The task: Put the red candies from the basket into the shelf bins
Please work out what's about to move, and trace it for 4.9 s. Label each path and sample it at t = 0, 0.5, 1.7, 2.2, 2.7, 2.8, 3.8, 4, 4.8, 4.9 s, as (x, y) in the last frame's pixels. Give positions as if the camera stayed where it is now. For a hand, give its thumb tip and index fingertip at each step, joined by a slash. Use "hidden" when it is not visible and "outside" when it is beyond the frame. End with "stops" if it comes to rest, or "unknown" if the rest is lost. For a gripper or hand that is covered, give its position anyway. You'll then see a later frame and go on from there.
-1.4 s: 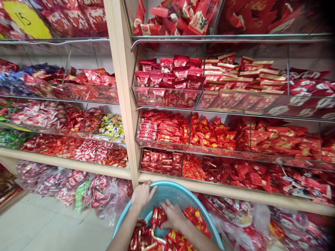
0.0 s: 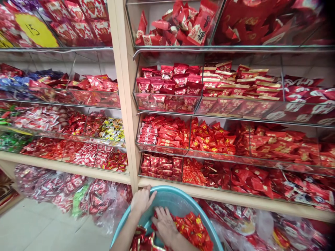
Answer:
teal plastic basin: (165, 225) (166, 216) (165, 215) (168, 230) (167, 230) (168, 229) (165, 216) (165, 213) stops
red wrapped candy: hidden hidden (186, 129) (164, 207) (170, 214) hidden hidden hidden hidden hidden
right hand: (155, 234)/(151, 221) (173, 163)/(170, 161) (182, 127)/(181, 130) (174, 205)/(174, 210) (174, 215)/(171, 215) (171, 219)/(168, 219) (178, 146)/(178, 148) (173, 138)/(174, 132) (165, 138)/(163, 125) (165, 138)/(164, 125)

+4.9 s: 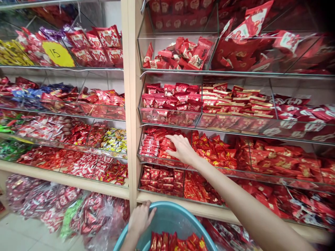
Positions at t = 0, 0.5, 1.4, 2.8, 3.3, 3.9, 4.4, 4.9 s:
teal plastic basin: (165, 234) (166, 233) outside outside (166, 234) (166, 232) (166, 237) outside
red wrapped candy: hidden hidden (166, 224) hidden (177, 157) (174, 140) hidden hidden
red wrapped candy: hidden hidden hidden hidden hidden hidden (179, 138) (164, 217)
right hand: (168, 150)/(166, 137) (168, 150)/(165, 135) (168, 224)/(172, 215) (159, 237)/(154, 232) (178, 162)/(174, 156) (174, 137)/(178, 135) (178, 138)/(180, 137) (165, 220)/(169, 225)

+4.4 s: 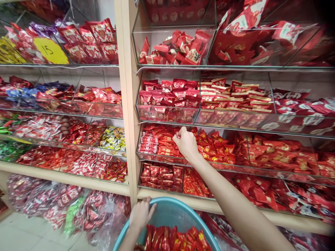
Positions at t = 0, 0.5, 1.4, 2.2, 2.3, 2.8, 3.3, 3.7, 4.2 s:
teal plastic basin: (167, 231) (169, 247) (166, 228) (165, 222) (165, 222) (165, 221) (166, 223) (166, 229) (169, 247)
red wrapped candy: (178, 135) (164, 212) hidden hidden hidden hidden hidden hidden hidden
red wrapped candy: hidden hidden hidden hidden hidden hidden hidden (174, 140) (169, 223)
right hand: (177, 135)/(179, 134) (165, 215)/(169, 220) (156, 217)/(156, 223) (170, 135)/(169, 130) (170, 135)/(169, 129) (171, 135)/(169, 129) (171, 137)/(169, 131) (172, 141)/(170, 132) (172, 224)/(172, 216)

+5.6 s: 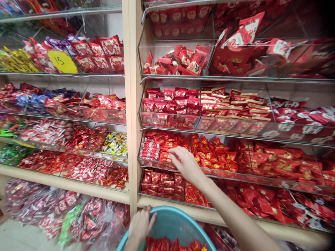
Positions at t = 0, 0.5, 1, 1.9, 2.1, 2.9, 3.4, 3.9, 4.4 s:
teal plastic basin: (167, 235) (167, 228) (166, 228) (167, 230) (167, 234) outside (168, 246) (167, 232) (167, 227)
red wrapped candy: hidden hidden hidden (170, 136) (167, 137) (173, 241) (168, 246) hidden hidden
right hand: (171, 155)/(167, 154) (168, 137)/(161, 131) (164, 133)/(161, 134) (171, 134)/(174, 132) (176, 140)/(177, 133) (177, 231)/(175, 230) (171, 238)/(170, 238) (170, 174)/(162, 173) (162, 142)/(156, 138)

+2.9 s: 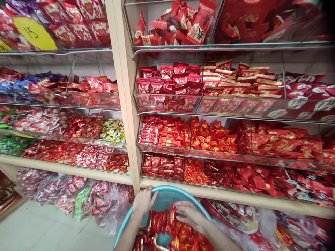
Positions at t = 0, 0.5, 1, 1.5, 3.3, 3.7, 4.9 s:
teal plastic basin: (170, 225) (168, 218) (168, 207) (168, 203) (168, 225) (169, 226) (167, 211)
right hand: (176, 205)/(175, 205) (171, 211)/(170, 211) (168, 158)/(160, 157) (160, 127)/(154, 123) (173, 212)/(177, 216) (172, 211)/(174, 213) (162, 199)/(162, 197)

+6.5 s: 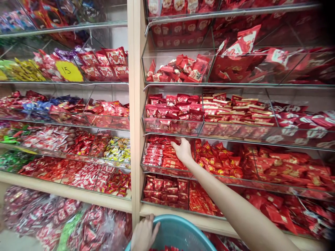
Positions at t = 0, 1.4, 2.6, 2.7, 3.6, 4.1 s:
teal plastic basin: (171, 238) outside outside outside (171, 239) (171, 237)
right hand: (173, 141)/(174, 139) outside/(181, 239) outside/(173, 242) outside/(172, 234) (175, 142)/(172, 139) (176, 140)/(176, 142)

